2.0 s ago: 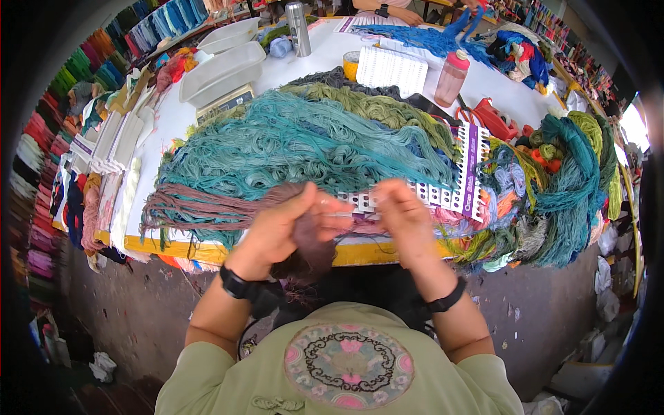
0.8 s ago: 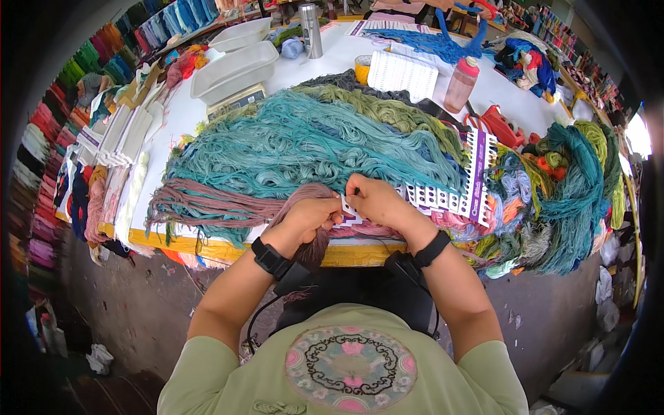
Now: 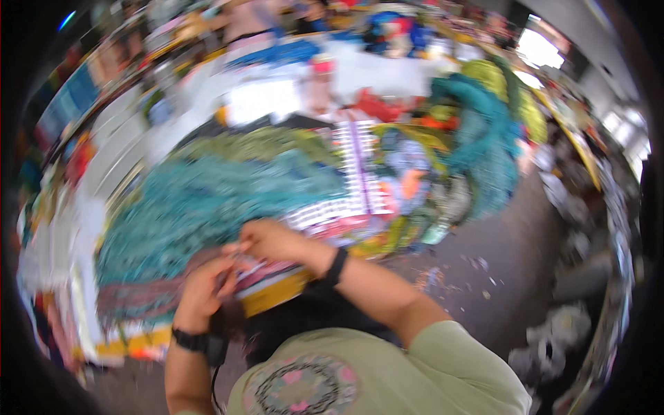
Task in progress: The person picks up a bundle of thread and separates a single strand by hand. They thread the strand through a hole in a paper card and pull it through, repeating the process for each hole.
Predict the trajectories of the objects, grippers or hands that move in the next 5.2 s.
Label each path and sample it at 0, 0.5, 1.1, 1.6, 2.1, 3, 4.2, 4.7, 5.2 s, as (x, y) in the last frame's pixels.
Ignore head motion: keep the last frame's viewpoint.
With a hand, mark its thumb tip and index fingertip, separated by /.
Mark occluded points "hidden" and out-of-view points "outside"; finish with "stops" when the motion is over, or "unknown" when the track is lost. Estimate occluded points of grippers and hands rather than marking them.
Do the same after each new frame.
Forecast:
mauve thread bundle: (213, 272) (211, 254) (144, 309) (187, 291) (215, 280) (220, 280) stops
left hand: (229, 257)/(244, 247) (238, 251)/(242, 243) (89, 263)/(96, 268) (144, 250)/(190, 228) (192, 240)/(227, 223) (196, 240)/(233, 228) (199, 240)/(229, 228) (206, 241)/(240, 228) (227, 251)/(239, 229)
right hand: (244, 249)/(245, 242) (235, 245)/(239, 239) (248, 242)/(253, 246) (235, 243)/(233, 241) (229, 253)/(226, 250) (237, 256)/(238, 258) (245, 244)/(244, 249) (242, 254)/(243, 254) (248, 249)/(248, 248)

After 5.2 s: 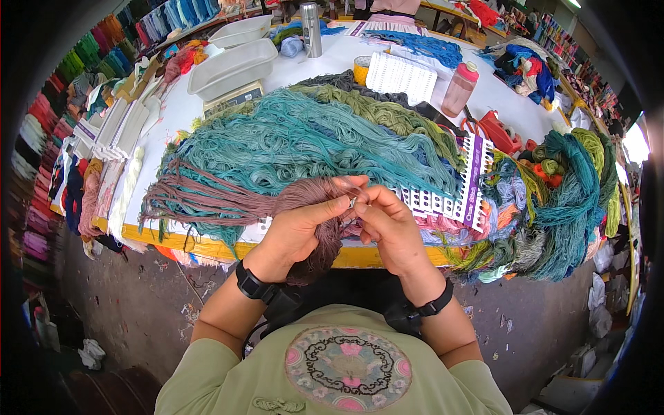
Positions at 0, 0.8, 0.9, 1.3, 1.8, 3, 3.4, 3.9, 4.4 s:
mauve thread bundle: (322, 222) (323, 222) (324, 222) (325, 222) (330, 222) (308, 213) (300, 212) (306, 219) (258, 212)
left hand: (345, 196)/(361, 183) (342, 189)/(360, 185) (343, 190)/(361, 186) (344, 190)/(362, 186) (347, 189)/(364, 187) (343, 197)/(345, 204) (335, 204)/(334, 208) (333, 189)/(339, 194) (246, 170)/(242, 179)

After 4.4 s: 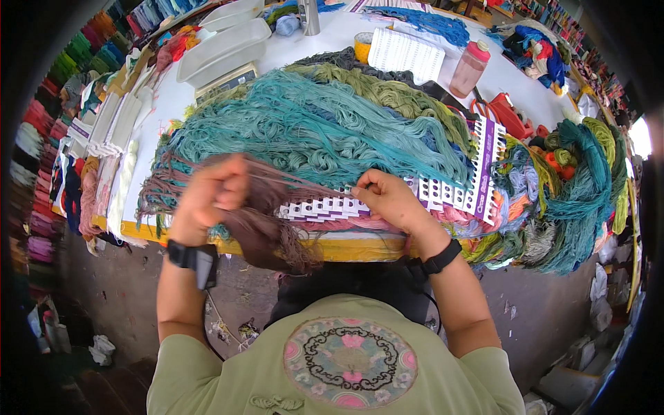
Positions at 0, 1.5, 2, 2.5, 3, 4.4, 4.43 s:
mauve thread bundle: (254, 205) (314, 206) (315, 205) (316, 208) (192, 212) (305, 201) (306, 201)
left hand: (239, 161)/(234, 171) (336, 176)/(358, 174) (339, 173)/(359, 174) (337, 169)/(349, 180) (142, 177)/(149, 171) (337, 178)/(339, 186) (340, 178)/(343, 187)
right hand: (355, 193)/(361, 194) (364, 191)/(356, 190) (367, 185)/(359, 192) (383, 184)/(374, 184) (582, 251)/(582, 247) (369, 191)/(371, 191) (369, 192)/(371, 191)

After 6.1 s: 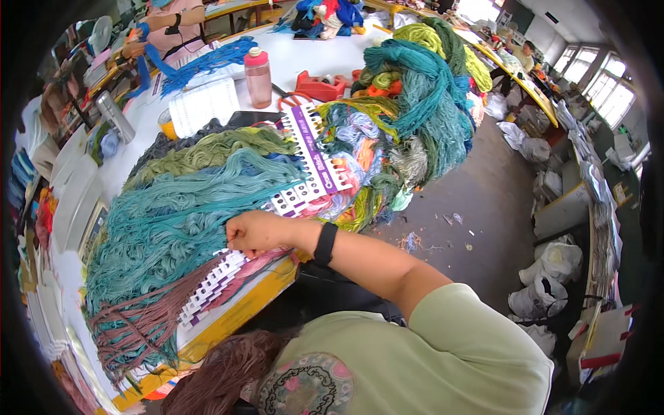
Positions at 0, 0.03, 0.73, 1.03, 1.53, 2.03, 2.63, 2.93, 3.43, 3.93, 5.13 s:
mauve thread bundle: (220, 376) (221, 371) (236, 358) (234, 357) (170, 377) hidden hidden hidden hidden hidden hidden
right hand: (232, 247)/(238, 245) (232, 246)/(238, 245) (233, 246)/(239, 246) (231, 247)/(237, 246) (238, 268)/(231, 256) (326, 165)/(322, 145) (328, 164)/(322, 149) (331, 161)/(324, 150) (329, 159)/(321, 149) (346, 148)/(343, 130) (548, 100)/(572, 74)

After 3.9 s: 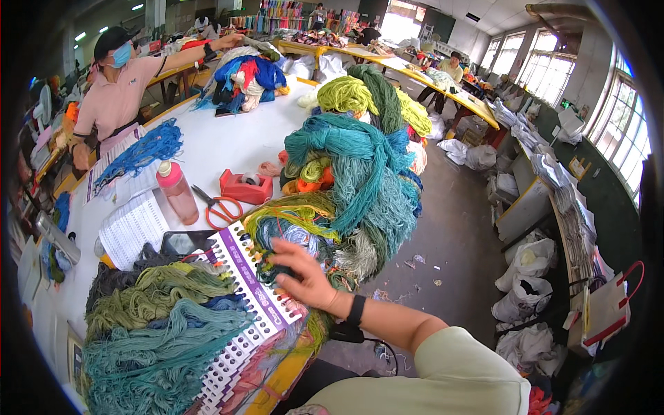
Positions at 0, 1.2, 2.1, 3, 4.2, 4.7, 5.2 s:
mauve thread bundle: hidden hidden outside outside outside outside (191, 402)
left hand: outside outside outside/(183, 406) outside/(203, 402) outside unknown
right hand: (282, 276)/(274, 257) (519, 215)/(557, 173) outside outside (252, 351)/(250, 352) (403, 207)/(399, 200) (206, 377)/(205, 371)

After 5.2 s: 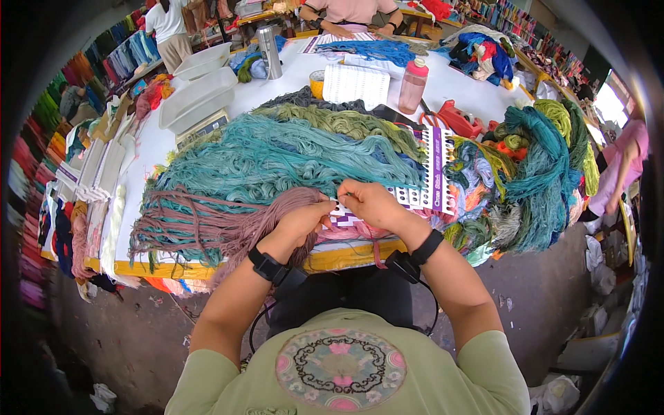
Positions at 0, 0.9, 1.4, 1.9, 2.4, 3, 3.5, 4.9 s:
mauve thread bundle: (296, 213) (287, 216) (291, 217) (178, 255) (299, 226) (307, 235) (313, 234) (292, 211)
left hand: (335, 205)/(333, 209) (315, 198)/(316, 206) (325, 210)/(321, 213) (122, 216)/(131, 219) (276, 178)/(320, 169) (298, 188)/(337, 188) (307, 190)/(344, 189) (337, 207)/(337, 211)
right hand: (342, 200)/(343, 197) (346, 202)/(347, 202) (329, 202)/(330, 198) (336, 204)/(338, 211) (337, 201)/(332, 195) (332, 206)/(327, 207) (333, 209)/(330, 212) (355, 189)/(355, 186)

